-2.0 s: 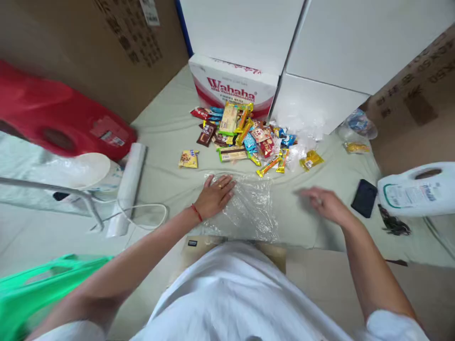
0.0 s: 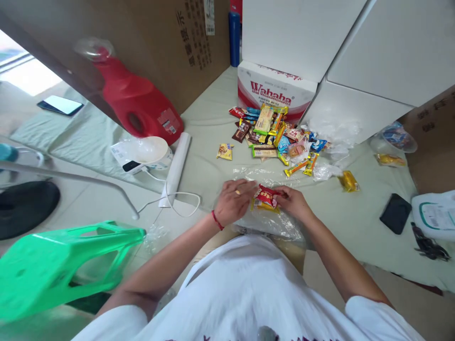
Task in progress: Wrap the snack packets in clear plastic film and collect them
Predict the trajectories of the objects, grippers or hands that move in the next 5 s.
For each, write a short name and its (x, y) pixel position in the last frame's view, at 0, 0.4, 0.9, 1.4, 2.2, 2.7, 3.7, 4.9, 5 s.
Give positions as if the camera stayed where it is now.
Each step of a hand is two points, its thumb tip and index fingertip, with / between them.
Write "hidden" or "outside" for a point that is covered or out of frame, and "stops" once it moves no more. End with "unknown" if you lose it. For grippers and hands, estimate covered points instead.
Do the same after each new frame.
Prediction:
clear plastic film sheet: (269, 207) (268, 205) (262, 195) (258, 191) (269, 189) (271, 194) (267, 191) (257, 197) (255, 198)
yellow cake packet: (266, 206) (266, 206) (266, 206) (266, 206) (266, 194) (273, 197) (272, 197) (262, 201) (261, 201)
red snack packet: (267, 196) (266, 192) (264, 186) (264, 186) (267, 181) (264, 197) (263, 196) (260, 199) (257, 200)
left hand: (248, 196)/(258, 188) (261, 208)/(272, 201) (246, 212)/(261, 191) (222, 182)/(219, 175) (250, 193)/(253, 192) (260, 186)/(260, 190) (255, 186)/(255, 177) (245, 191)/(241, 197) (240, 195)/(234, 202)
right hand: (274, 194)/(272, 190) (275, 238)/(267, 232) (272, 187)/(273, 191) (281, 191)/(279, 193) (275, 180)/(273, 184) (275, 181)/(273, 180) (266, 177)/(267, 173) (264, 198)/(256, 192) (264, 198)/(254, 195)

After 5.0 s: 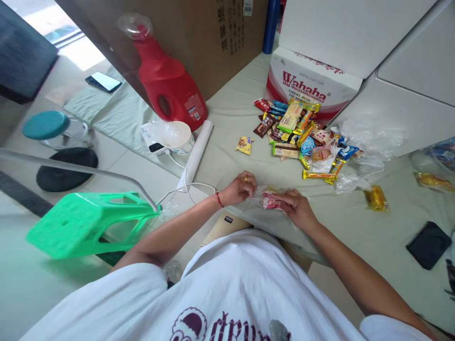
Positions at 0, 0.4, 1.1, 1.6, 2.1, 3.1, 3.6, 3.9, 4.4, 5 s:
clear plastic film sheet: (269, 198) (271, 199) (287, 201) (286, 202) (287, 201) (286, 202) (285, 202) (281, 201) (294, 200) (390, 209)
yellow cake packet: (275, 204) (276, 204) (287, 202) (287, 203) (288, 200) (286, 200) (287, 198) (282, 196) (295, 196) (394, 207)
red snack packet: (271, 201) (272, 200) (278, 200) (278, 201) (277, 200) (277, 202) (276, 201) (275, 202) (321, 206) (382, 211)
left hand: (254, 193)/(248, 199) (256, 189)/(252, 183) (275, 199)/(273, 189) (275, 200)/(267, 197) (276, 199)/(265, 198) (276, 199)/(265, 197) (275, 199)/(265, 198) (276, 202)/(270, 196) (292, 230)/(300, 224) (267, 205)/(272, 206)
right hand: (279, 201)/(269, 196) (280, 203)/(271, 201) (289, 214)/(293, 190) (304, 214)/(305, 203) (320, 204)/(315, 203) (304, 197)/(301, 200) (312, 213)/(305, 211) (297, 206)/(297, 205) (304, 212)/(298, 202) (406, 214)/(408, 214)

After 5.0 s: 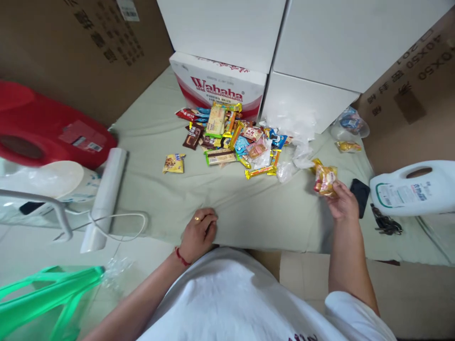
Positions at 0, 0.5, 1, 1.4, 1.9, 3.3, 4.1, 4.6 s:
clear plastic film sheet: (326, 180) (351, 143) stops
yellow cake packet: (327, 177) (352, 141) stops
red snack packet: (321, 184) (345, 148) stops
clear plastic film sheet: (287, 170) (287, 170) (287, 170) (275, 181) (230, 205) (206, 199) (225, 204) (255, 209)
left hand: (213, 222)/(219, 220) (217, 221)/(222, 218) (214, 223)/(221, 222) (216, 213)/(220, 214) (210, 207)/(210, 210) (184, 200)/(194, 203) (194, 191)/(191, 198) (201, 190)/(200, 195)
right hand: (335, 181)/(337, 180) (353, 138)/(349, 141) unknown

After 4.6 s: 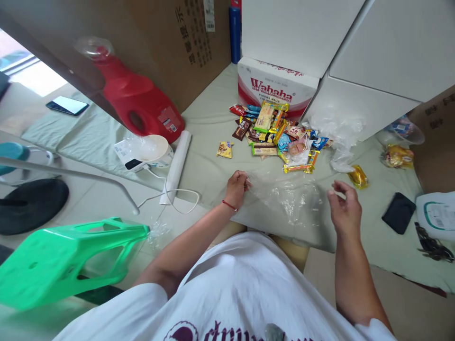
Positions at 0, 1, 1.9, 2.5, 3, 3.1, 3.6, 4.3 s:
clear plastic film sheet: (291, 199) (267, 200) stops
green and brown wafer packet: (264, 150) (264, 150) (264, 148) (269, 105) (266, 121) (269, 122) (260, 196) (257, 199)
green and cream wafer packet: (265, 117) (265, 117) (265, 117) (264, 117) (263, 123) (263, 121) (260, 200) (256, 202)
left hand: (247, 174)/(246, 178) (248, 168)/(245, 162) (257, 191)/(259, 178) (257, 191)/(259, 178) (256, 192)/(258, 179) (255, 190)/(258, 179) (244, 184)/(254, 176) (245, 184)/(251, 175)
right hand: (327, 193)/(330, 185) (251, 212)/(247, 210) (269, 154)/(268, 145) (258, 111)/(273, 110) (267, 128)/(274, 120) (270, 132)/(276, 124) (266, 208)/(260, 189) (264, 208)/(259, 191)

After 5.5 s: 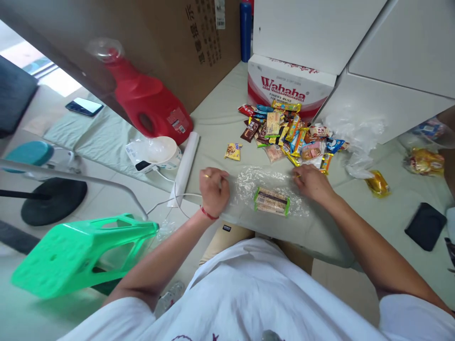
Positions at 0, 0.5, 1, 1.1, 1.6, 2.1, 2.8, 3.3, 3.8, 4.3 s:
clear plastic film sheet: (267, 190) (262, 193) (266, 204) (267, 204) (276, 204) (272, 204) (271, 203) (269, 199) stops
green and brown wafer packet: (272, 202) (275, 204) (262, 204) (263, 204) (273, 204) (270, 204) (270, 201) (267, 196) stops
left hand: (225, 179)/(230, 175) (263, 208)/(268, 204) (230, 181)/(231, 172) (245, 184)/(239, 177) (265, 202)/(266, 212) (265, 205)/(250, 183) (265, 200)/(272, 194) (267, 198)/(255, 188) (268, 202)/(263, 189) (267, 198)/(260, 185)
right hand: (293, 177)/(291, 173) (277, 184)/(275, 189) (270, 217)/(257, 213) (270, 220)/(257, 215) (268, 227)/(262, 223) (294, 210)/(293, 208) (280, 207)/(273, 202) (280, 205)/(277, 203) (280, 201)/(279, 199) (281, 202)/(279, 200)

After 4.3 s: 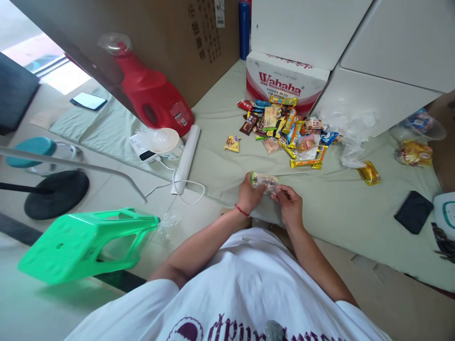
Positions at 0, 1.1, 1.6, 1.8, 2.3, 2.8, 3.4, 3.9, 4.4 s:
clear plastic film sheet: (267, 185) hidden hidden (407, 148) stops
green and brown wafer packet: (265, 183) hidden hidden (406, 148) stops
clear plastic film sheet: (352, 155) (352, 155) (352, 155) (352, 155) (349, 155) (316, 179) (272, 187) (273, 176) (285, 180)
left hand: (265, 186)/(258, 174) (250, 185)/(254, 179) (250, 183)/(253, 179) (250, 183)/(253, 178) (251, 184)/(254, 180) (272, 180)/(274, 186) (259, 186)/(268, 186) (249, 181)/(252, 176) (276, 180)/(273, 181)

